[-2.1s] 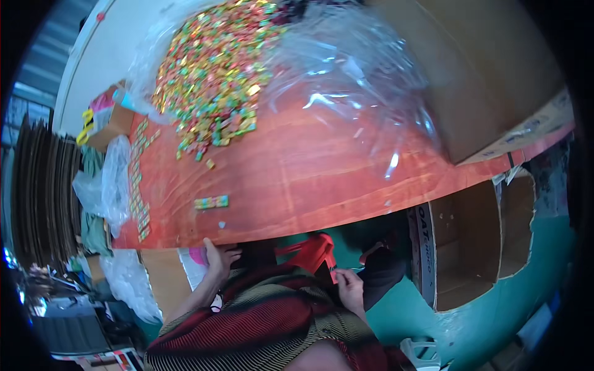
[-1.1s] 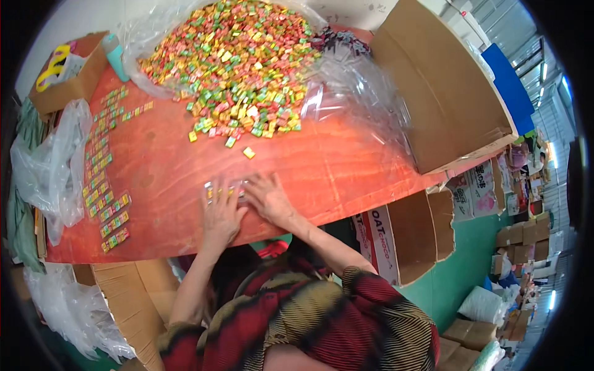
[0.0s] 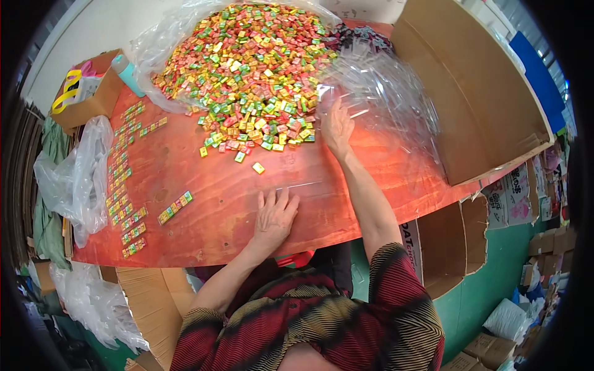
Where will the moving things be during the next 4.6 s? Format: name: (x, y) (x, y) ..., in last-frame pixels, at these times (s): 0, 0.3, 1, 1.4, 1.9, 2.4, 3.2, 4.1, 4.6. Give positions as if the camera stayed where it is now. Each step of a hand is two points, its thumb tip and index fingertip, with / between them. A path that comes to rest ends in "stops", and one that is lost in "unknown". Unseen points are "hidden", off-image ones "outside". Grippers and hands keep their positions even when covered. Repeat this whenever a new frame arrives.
clear plastic tray: (288, 193) (267, 209) (261, 212) (252, 223) (245, 216) (250, 223) stops
clear plastic tray: (339, 100) (337, 110) (309, 188) (309, 188) (310, 187) (310, 186) hidden hidden hidden
green wrapped candy: hidden hidden hidden hidden (244, 156) (254, 166) (244, 173) (259, 174) (253, 172)
left hand: (296, 214)/(297, 196) (267, 220)/(265, 209) (252, 217)/(254, 211) (239, 214)/(237, 207) (249, 220)/(247, 204) (240, 167)/(238, 152) (241, 192)/(237, 177) (262, 183)/(256, 170) (256, 182)/(251, 168)
right hand: (325, 112)/(336, 107) (331, 109)/(339, 112) (290, 221)/(283, 206) (271, 210)/(271, 203) (251, 157)/(247, 142) (295, 185)/(289, 175) (255, 180)/(246, 172) (262, 160)/(267, 147) (273, 168)/(266, 154)

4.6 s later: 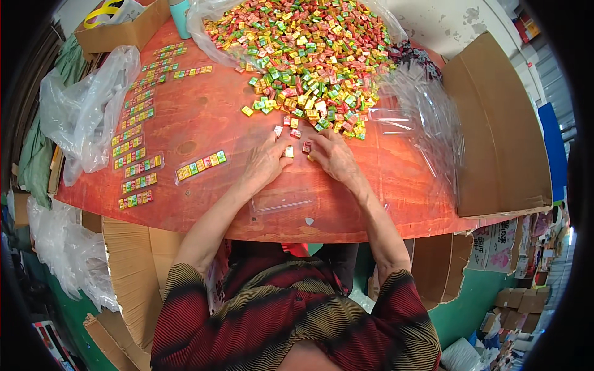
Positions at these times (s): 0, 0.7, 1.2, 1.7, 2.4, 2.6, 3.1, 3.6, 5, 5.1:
green wrapped candy: (290, 151) (295, 149) (302, 157) (301, 156) hidden hidden hidden (300, 155) (277, 193) (277, 193)
left hand: (291, 162)/(291, 146) (300, 158)/(302, 140) (308, 166)/(310, 150) stops
right hand: (313, 153)/(312, 137) (306, 156)/(303, 137) (334, 157)/(334, 153) (345, 143)/(349, 138) (340, 160)/(341, 154) (339, 165)/(340, 153) (329, 165)/(328, 153) (335, 172)/(335, 154) (293, 204)/(290, 188) (293, 203)/(290, 187)

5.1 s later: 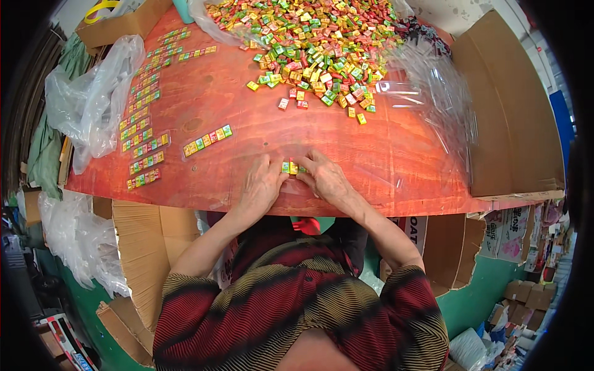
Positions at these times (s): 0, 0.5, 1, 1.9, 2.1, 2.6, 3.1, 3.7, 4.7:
clear plastic tray: (288, 188) (288, 188) (288, 188) (282, 188) (283, 183) (283, 180) (281, 173) (270, 166) (283, 171)
yellow wrapped candy: hidden (301, 159) (302, 155) (290, 188) hidden hidden hidden hidden hidden
green wrapped candy: (286, 168) (281, 158) (285, 151) (277, 185) (280, 180) hidden hidden hidden hidden
red wrapped candy: hidden (293, 157) (293, 154) (284, 186) (287, 182) hidden hidden hidden hidden
green wrapped candy: hidden (308, 161) (308, 158) hidden hidden (295, 184) (294, 179) (268, 166) hidden
left hand: (286, 176)/(284, 160) (280, 166)/(278, 155) (284, 162)/(284, 145) (277, 196)/(275, 182) (276, 192)/(279, 174) (289, 190)/(292, 175) (282, 181)/(281, 171) (264, 164)/(266, 150) (288, 188)/(288, 163)
right hand: (302, 177)/(298, 162) (309, 169)/(303, 151) (305, 168)/(305, 149) (296, 196)/(295, 178) (298, 199)/(297, 178) (302, 189)/(301, 174) (303, 183)/(303, 171) (278, 177)/(279, 169) (308, 179)/(307, 170)

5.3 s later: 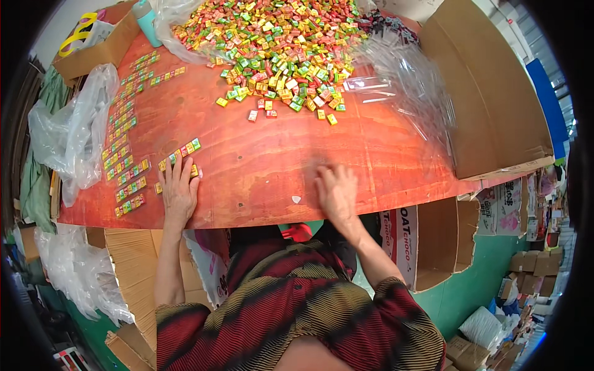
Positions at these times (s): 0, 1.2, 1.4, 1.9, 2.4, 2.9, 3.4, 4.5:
clear plastic tray: (329, 171) (283, 179) stops
pink wrapped candy: (252, 115) (275, 141) (278, 141) (285, 141) (292, 140) stops
red wrapped candy: hidden hidden (314, 139) (316, 140) (319, 140) (302, 144) stops
green wrapped candy: hidden (267, 132) (267, 132) (278, 140) (282, 143) (285, 142) (285, 143) hidden
yellow wrapped candy: hidden hidden (310, 127) (310, 127) (310, 127) (308, 130) (318, 143) (318, 143)
left hand: (198, 180)/(191, 160) (254, 139)/(253, 124) (261, 140)/(262, 127) (269, 146)/(271, 133) (287, 155)/(290, 135) (292, 150)/(293, 135) (292, 152)/(297, 137) (293, 151)/(298, 135)
right hand: (321, 181)/(324, 170) (288, 138)/(285, 125) (270, 139)/(274, 121) (292, 151)/(293, 139) (320, 144)/(322, 131) (311, 135)/(313, 125) (339, 133)/(332, 118) (334, 142)/(333, 126)

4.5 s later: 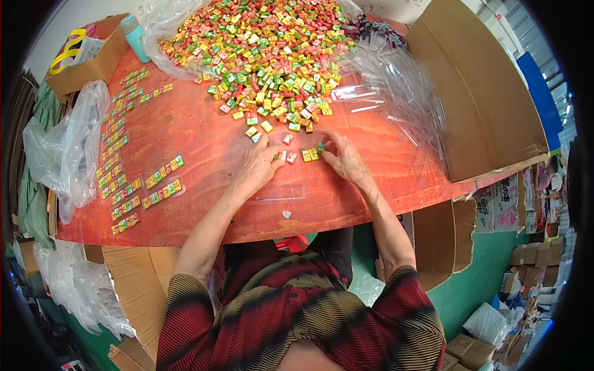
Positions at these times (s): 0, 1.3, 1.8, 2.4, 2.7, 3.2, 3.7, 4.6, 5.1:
clear plastic tray of candies: (164, 172) (164, 172) (164, 172) (164, 172) (164, 172) (164, 172) (164, 172) (177, 155) (149, 108)
clear plastic tray: (163, 194) (163, 194) (163, 194) (163, 194) (163, 194) (163, 194) (163, 194) (170, 178) (148, 119)
clear plastic tray: (278, 193) (278, 193) (278, 193) (272, 190) (270, 188) (248, 184) (212, 201) (180, 190) (146, 132)
clear plastic tray: hidden hidden hidden hidden (352, 93) (352, 93) (349, 112) (332, 143) (330, 160)
pink wrapped candy: (282, 156) (288, 157) (280, 171) (270, 189) (267, 187) hidden hidden hidden hidden
red wrapped candy: (291, 157) (294, 157) (279, 178) (277, 189) (275, 187) hidden hidden hidden hidden
green wrapped candy: hidden (282, 158) (274, 168) (264, 181) (260, 187) hidden hidden hidden hidden
yellow wrapped candy: (306, 156) (302, 156) (286, 177) (285, 188) (283, 188) hidden hidden hidden hidden
green wrapped candy: (321, 147) hidden hidden (292, 187) (289, 186) hidden hidden hidden hidden
left hand: (283, 164)/(287, 148) (290, 165)/(292, 149) (277, 188)/(278, 173) (267, 202)/(264, 182) (255, 191)/(255, 179) (258, 198)/(252, 178) (235, 207)/(224, 187) (203, 180)/(188, 157) (156, 128)/(148, 113)
right hand: (324, 153)/(323, 136) (312, 168)/(308, 147) (295, 184)/(293, 169) (295, 210)/(300, 180) (288, 212)/(297, 177) (268, 200)/(276, 164) (351, 121)/(347, 109) (336, 157)/(332, 143) (336, 174)/(336, 154)

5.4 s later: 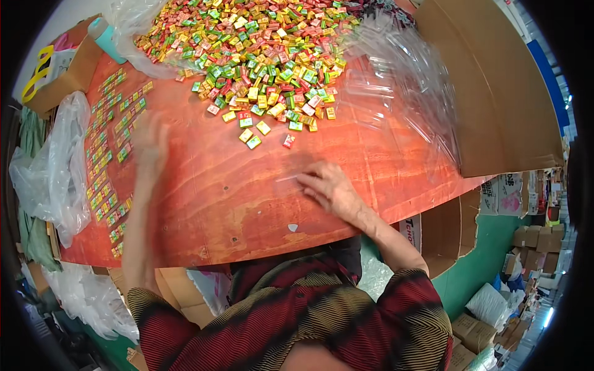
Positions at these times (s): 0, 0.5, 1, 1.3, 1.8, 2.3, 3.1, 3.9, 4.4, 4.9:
clear plastic tray: (302, 176) (303, 179) (277, 198) (267, 207) (267, 213) stops
clear plastic tray: (360, 116) (354, 117) (335, 181) (335, 184) stops
yellow-green wrapped candy: (253, 142) (253, 142) (253, 142) (253, 142) (257, 137) (273, 143) hidden (268, 147) (251, 152) (251, 152)
green wrapped candy: hidden hidden hidden hidden hidden (245, 128) (243, 130) (247, 134) (233, 146) (240, 157)
left hand: (166, 129)/(158, 116) (293, 193)/(290, 173) (267, 216)/(269, 207) (267, 217)/(263, 193) (248, 141)/(254, 133) (264, 158)/(261, 137) (290, 154)/(287, 139) (251, 141)/(249, 130) (238, 151)/(235, 145) (246, 162)/(240, 154)
right hand: (312, 190)/(307, 176) (355, 128)/(356, 120) (339, 189)/(338, 177) (323, 203)/(322, 178) (270, 133)/(264, 123) (294, 143)/(292, 130) (311, 132)/(314, 123) (280, 153)/(276, 139) (246, 116)/(251, 110) (274, 136)/(265, 130)

